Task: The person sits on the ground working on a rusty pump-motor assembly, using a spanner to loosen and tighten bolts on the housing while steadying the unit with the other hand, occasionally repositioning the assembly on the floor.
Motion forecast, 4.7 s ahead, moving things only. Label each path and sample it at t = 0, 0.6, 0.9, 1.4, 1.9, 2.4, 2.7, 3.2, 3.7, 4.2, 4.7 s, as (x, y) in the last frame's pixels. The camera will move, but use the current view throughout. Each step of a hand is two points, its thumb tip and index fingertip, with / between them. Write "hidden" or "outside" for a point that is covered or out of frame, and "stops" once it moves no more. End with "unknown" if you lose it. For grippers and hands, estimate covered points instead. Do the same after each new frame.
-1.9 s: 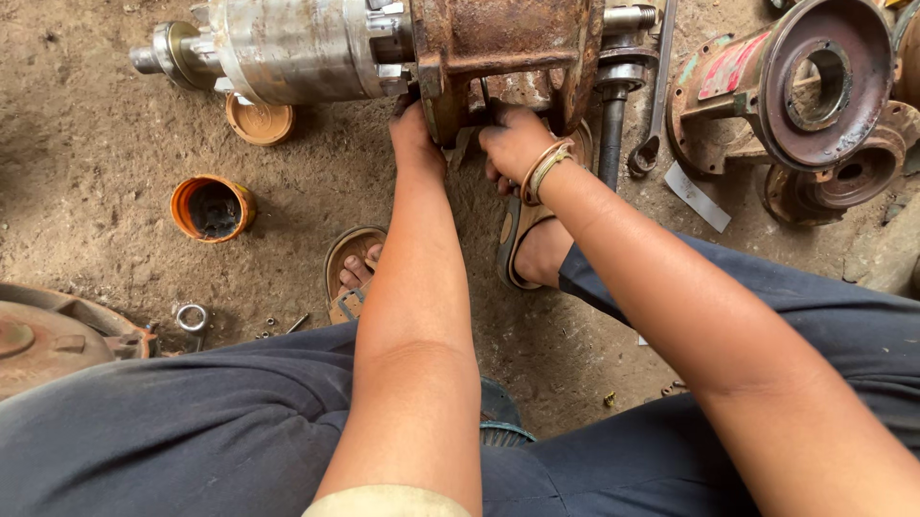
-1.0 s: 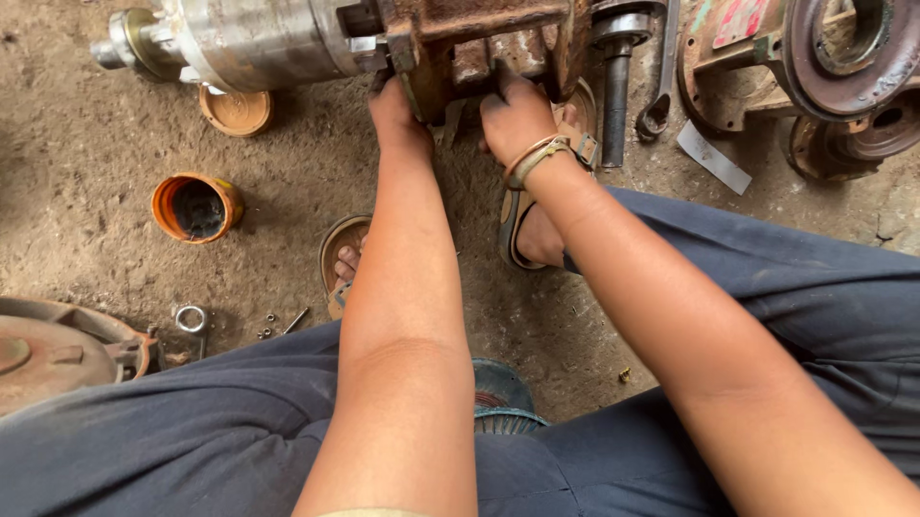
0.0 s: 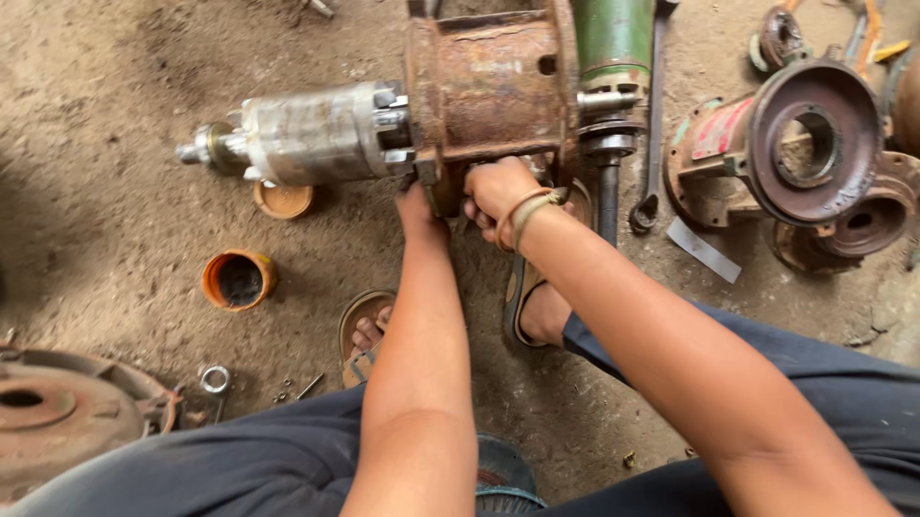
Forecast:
right hand: (471, 189)/(473, 200) (493, 204)/(494, 206) (495, 214)/(497, 207) (485, 211)/(496, 207) (495, 199)/(494, 214) (497, 223)/(501, 212) (494, 218)/(493, 208) (474, 183)/(484, 194) (491, 196)/(499, 206) (501, 224)/(503, 215) (490, 223)/(494, 216)

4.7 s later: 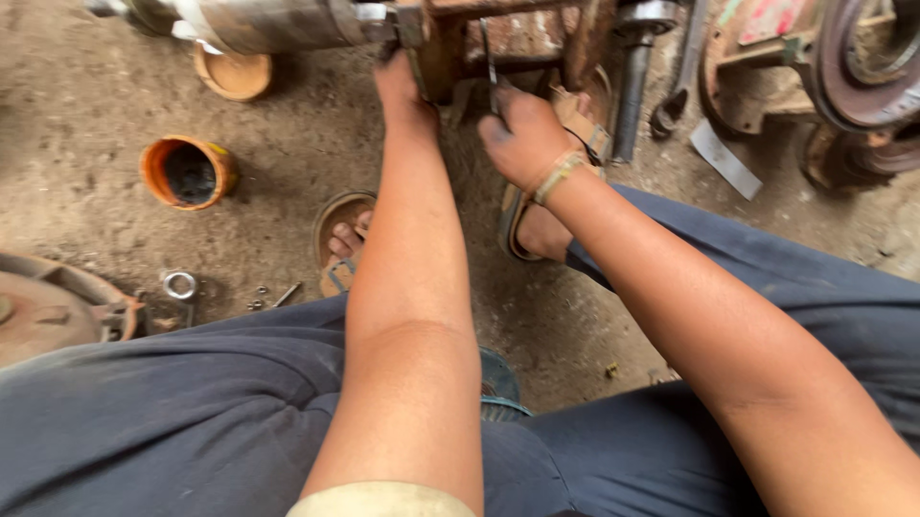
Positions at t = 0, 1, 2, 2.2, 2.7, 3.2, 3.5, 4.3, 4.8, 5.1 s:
small steel ring spanner: (492, 80) (506, 71) (493, 63) (495, 66) (500, 74) (497, 78) (502, 78) (501, 62) (500, 50) (512, 74)
left hand: (411, 32)/(407, 22) (421, 28)/(422, 17) (421, 40)/(421, 29) (421, 38)/(425, 21) (417, 36)/(419, 23) (421, 34)/(423, 23) (423, 31)/(424, 21) (424, 41)/(427, 24) (417, 35)/(418, 18) (421, 29)/(420, 8)
right hand: (488, 119)/(493, 110) (501, 99)/(501, 85) (487, 95)/(494, 99) (486, 64)/(510, 77) (497, 109)/(506, 99) (497, 111)/(496, 101) (501, 121)/(501, 99) (487, 57)/(496, 80) (506, 67)/(505, 62) (489, 53)/(487, 52)

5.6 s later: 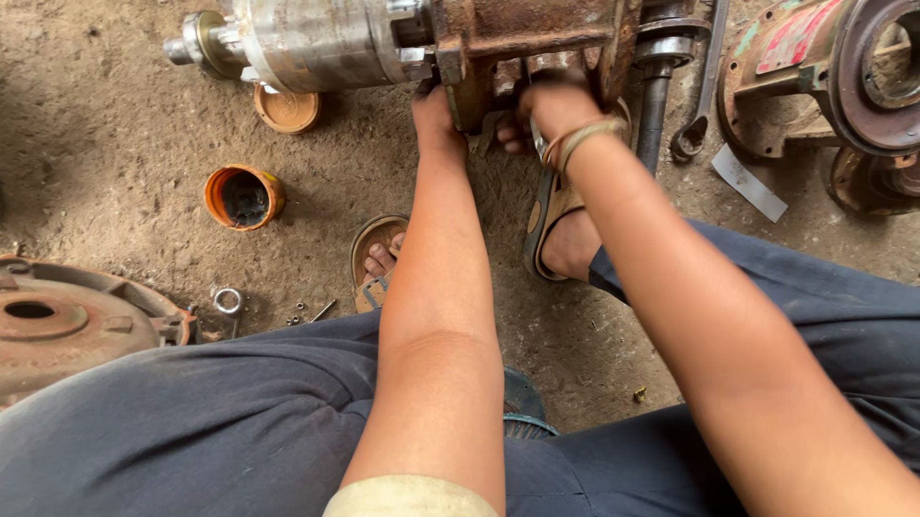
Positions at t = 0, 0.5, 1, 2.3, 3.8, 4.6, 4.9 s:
small steel ring spanner: (533, 124) (516, 82) (514, 87) (528, 93) (515, 93) (515, 126) (513, 90)
right hand: (525, 100)/(511, 106) (513, 113)/(519, 78) (509, 122)/(526, 111) (527, 118)/(522, 89) (519, 128)/(510, 96) (500, 96)/(499, 103) (506, 116)/(501, 114)

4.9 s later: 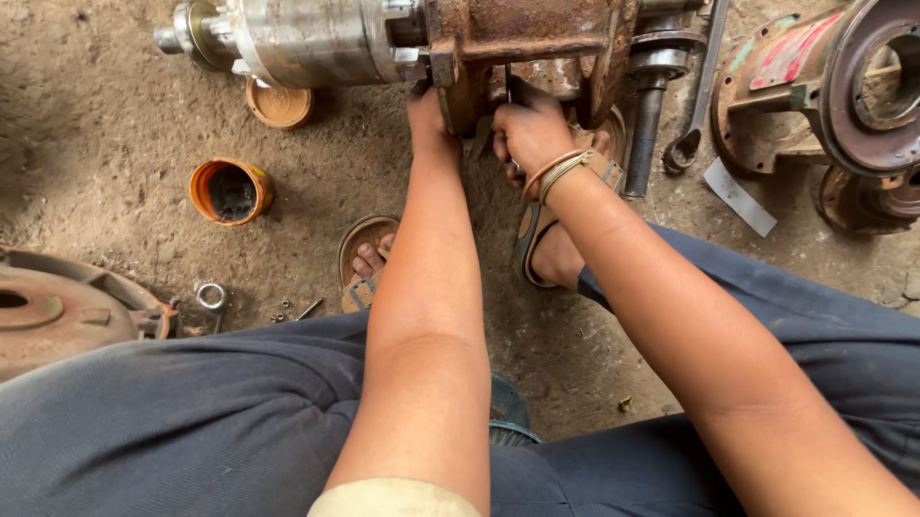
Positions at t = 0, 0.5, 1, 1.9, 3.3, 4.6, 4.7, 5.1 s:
rusty pump housing with silver rotor: (441, 32) (441, 32) (441, 32) (441, 32) (441, 30) (421, 22) stops
small steel ring spanner: (509, 95) (518, 91) (520, 132) (516, 91) (524, 83) (472, 92) (472, 100) (469, 87)
left hand: (445, 73)/(444, 60) (447, 70)/(448, 54) (454, 74)/(455, 59) (455, 76)/(456, 61) (383, 70)/(381, 71) outside stops
right hand: (500, 120)/(496, 118) (520, 137)/(530, 94) (497, 104)/(500, 119) (517, 133)/(506, 102) (534, 122)/(534, 120) (467, 119)/(480, 77) stops

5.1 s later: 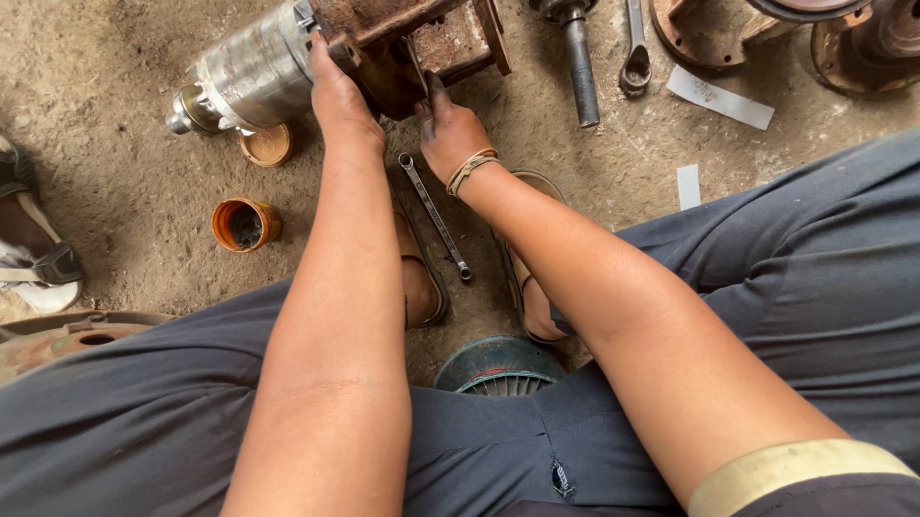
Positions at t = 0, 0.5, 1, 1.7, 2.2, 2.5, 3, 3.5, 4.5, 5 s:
left hand: (311, 36)/(343, 28) (312, 24)/(351, 25) (318, 40)/(348, 30) (330, 50)/(353, 43) (335, 54)/(361, 48) (334, 54)/(359, 47) (328, 57)/(356, 46) (342, 65)/(364, 54) (349, 69)/(366, 59) (349, 69)/(366, 58)
right hand: (425, 107)/(433, 73) (382, 56)/(384, 69) (422, 73)/(421, 45) (409, 88)/(410, 63) (411, 82)/(408, 59) (412, 87)/(417, 46) (414, 84)/(409, 51) (425, 99)/(424, 42) (431, 86)/(426, 44) (428, 100)/(431, 46)

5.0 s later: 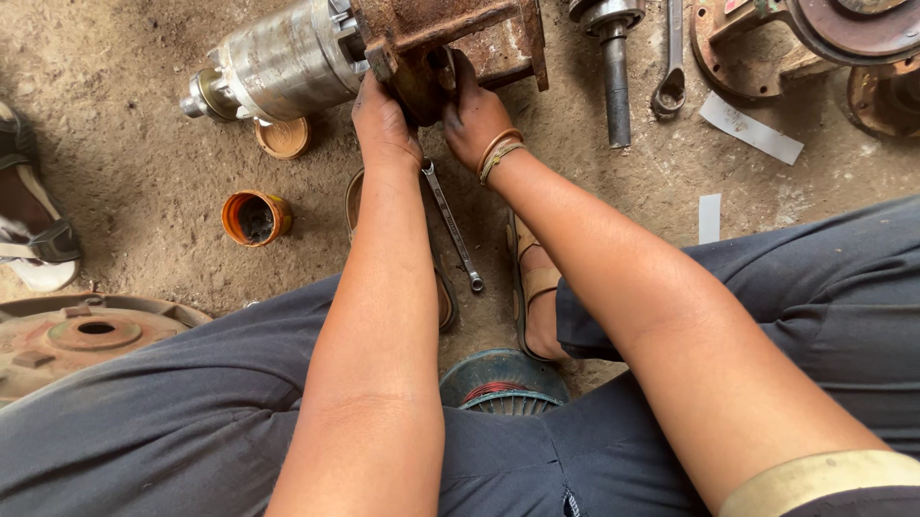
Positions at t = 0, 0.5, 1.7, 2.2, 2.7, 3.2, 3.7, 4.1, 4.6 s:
small steel ring spanner: (454, 79) (444, 75) (447, 78) (456, 145) (451, 85) (443, 176) (469, 119) (450, 85) (445, 76)
right hand: (451, 103)/(459, 48) (444, 113)/(456, 67) (450, 105)/(459, 59) (450, 64)/(452, 67) (453, 105)/(463, 45) (420, 100)/(432, 95) (457, 97)/(458, 75) (445, 95)/(450, 96) (450, 99)/(449, 51)

